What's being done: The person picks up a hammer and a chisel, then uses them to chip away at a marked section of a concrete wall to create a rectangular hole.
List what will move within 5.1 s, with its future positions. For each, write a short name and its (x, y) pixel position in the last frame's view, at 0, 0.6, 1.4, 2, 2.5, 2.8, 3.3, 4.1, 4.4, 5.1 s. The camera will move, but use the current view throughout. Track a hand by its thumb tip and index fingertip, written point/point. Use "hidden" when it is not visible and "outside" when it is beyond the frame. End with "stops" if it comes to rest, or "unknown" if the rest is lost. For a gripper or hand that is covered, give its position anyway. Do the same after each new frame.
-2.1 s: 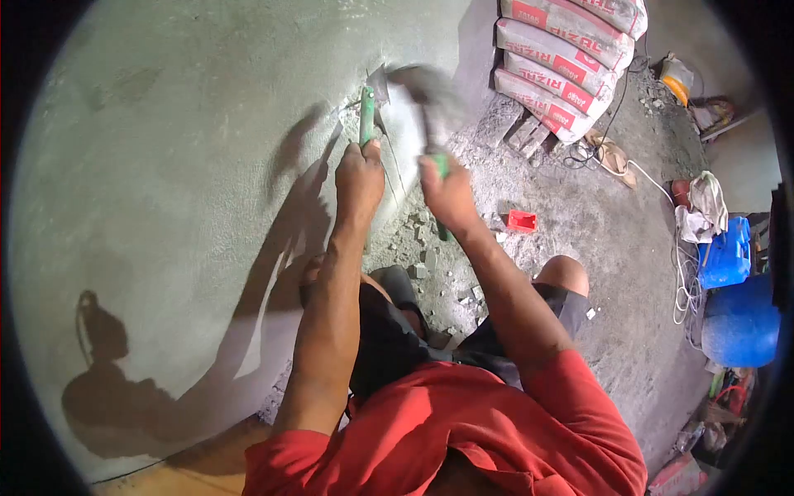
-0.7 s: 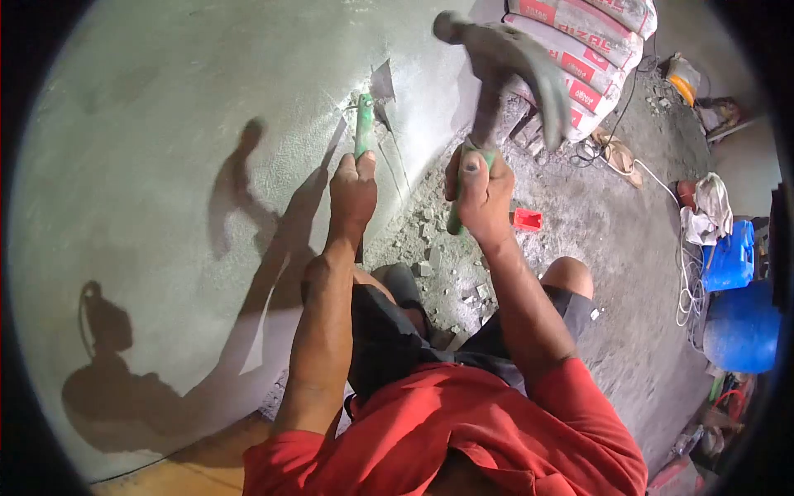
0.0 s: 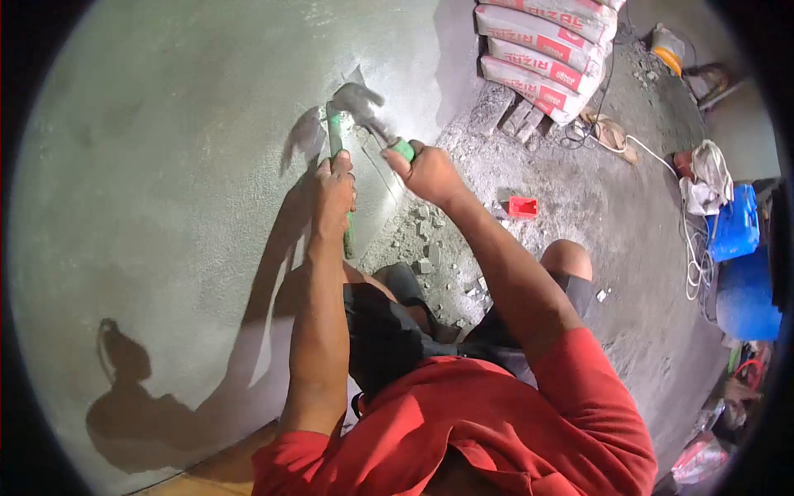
claw hammer with green grip: (396, 144) (453, 153) (421, 139) (432, 160) (473, 152) (408, 175) (434, 162) (449, 169) (470, 145) (463, 150)
green-handled chisel: (337, 154) (352, 159) (338, 163) (358, 172) (351, 164) (356, 157) (357, 158) (344, 148) (355, 154) (342, 155)
left hand: (347, 154)/(352, 168) (360, 159)/(359, 173) (348, 155)/(356, 171) (366, 174)/(348, 179) (361, 166)/(341, 171) (369, 162)/(350, 170) (368, 164)/(347, 171) (357, 152)/(342, 167) (366, 159)/(345, 170) (349, 161)/(329, 165)
right hand: (393, 147)/(412, 153) (448, 158)/(453, 172) (408, 140)/(421, 155) (422, 166)/(437, 176) (464, 155)/(442, 180) (407, 171)/(398, 196) (423, 156)/(412, 186) (447, 161)/(434, 192) (463, 145)/(448, 172) (452, 150)/(442, 172)

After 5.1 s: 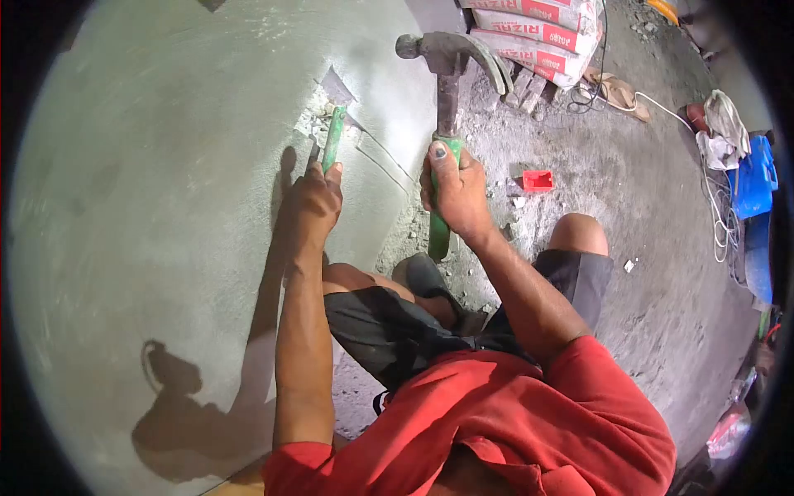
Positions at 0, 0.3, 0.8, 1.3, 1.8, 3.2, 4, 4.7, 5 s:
claw hammer with green grip: (447, 138) (444, 144) (399, 145) (417, 132) (452, 142) (400, 132) (446, 147) (372, 141) (398, 148)
green-handled chisel: (329, 161) (329, 159) (326, 157) (326, 157) (396, 170) (322, 164) (338, 171) (312, 170) (310, 169)
left hand: (336, 167)/(319, 173) (341, 163)/(322, 167) (336, 159)/(329, 176) (337, 159)/(332, 174) (402, 148)/(410, 163) (329, 154)/(335, 170) (356, 169)/(347, 187) (322, 165)/(325, 183) (322, 163)/(326, 180)
right hand: (433, 141)/(429, 165) (429, 147)/(423, 163) (389, 152)/(399, 159) (396, 142)/(402, 151) (442, 144)/(445, 170) (389, 140)/(401, 151) (437, 150)/(445, 170) (362, 155)/(388, 158) (368, 159)/(382, 150)

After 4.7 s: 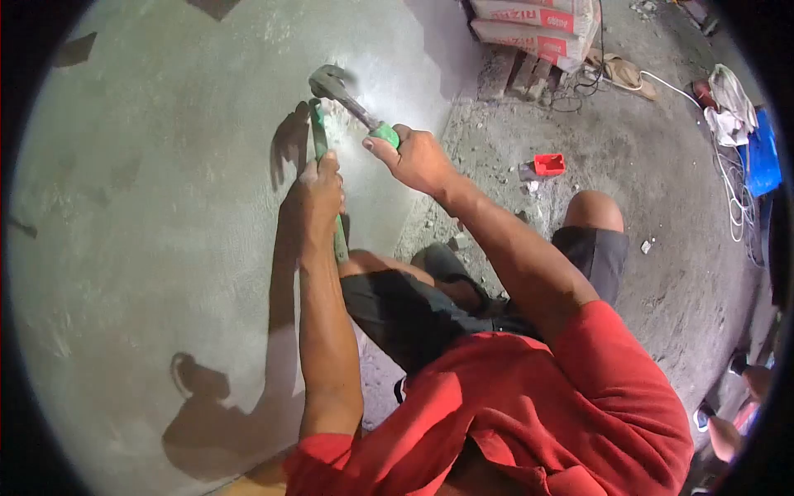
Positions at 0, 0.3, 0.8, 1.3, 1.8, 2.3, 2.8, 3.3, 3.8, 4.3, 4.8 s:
claw hammer with green grip: (378, 128) (399, 129) (426, 104) (424, 116) (405, 118) (442, 125) (453, 142) (404, 150) (433, 143) (466, 152) (466, 129)
green-handled chisel: (324, 159) (322, 157) (375, 169) (343, 165) (334, 164) (379, 168) (338, 170) (339, 165) (329, 160) (363, 159) (355, 158)
left hand: (333, 153)/(337, 171) (332, 151)/(337, 168) (383, 173)/(371, 183) (351, 161)/(350, 177) (345, 163)/(353, 178) (386, 168)/(381, 177) (343, 170)/(337, 187) (343, 168)/(346, 185) (337, 163)/(323, 174) (353, 130)/(366, 143) (360, 140)/(365, 148)
right hand: (369, 141)/(395, 143) (371, 139)/(385, 133) (411, 111)/(422, 124) (404, 130)/(416, 136) (378, 134)/(396, 131) (428, 131)/(448, 143) (438, 149)/(443, 163) (378, 162)/(398, 152) (416, 146)/(425, 155) (454, 156)/(468, 165) (463, 132)/(469, 145)

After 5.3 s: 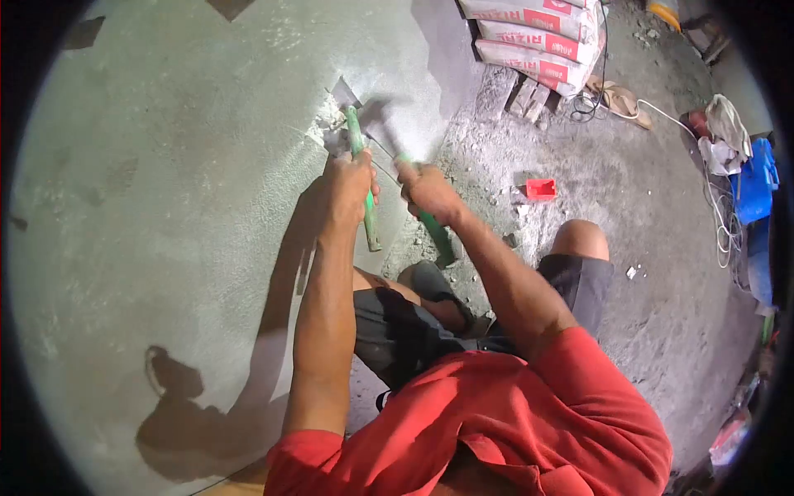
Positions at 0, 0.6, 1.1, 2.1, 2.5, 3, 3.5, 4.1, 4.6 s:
claw hammer with green grip: (406, 165) (416, 162) (455, 144) (425, 135) (410, 141) (422, 158) (447, 160) (397, 162) (448, 159)
green-handled chisel: (362, 171) (368, 187) (347, 168) (344, 155) (341, 157) (347, 171) (336, 170) (327, 165) (345, 182)
left hand: (369, 147)/(372, 158) (375, 168)/(374, 177) (354, 164)/(352, 176) (349, 148)/(358, 161) (350, 150)/(356, 164) (341, 147)/(357, 158) (344, 171)/(327, 178) (334, 167)/(329, 184) (355, 177)/(351, 202)
right hand: (400, 160)/(404, 183) (408, 161)/(412, 186) (447, 149)/(448, 164) (409, 143)/(416, 149) (399, 151)/(410, 152) (410, 163)/(421, 175) (434, 169)/(439, 181) (387, 176)/(399, 172) (427, 172)/(435, 173)

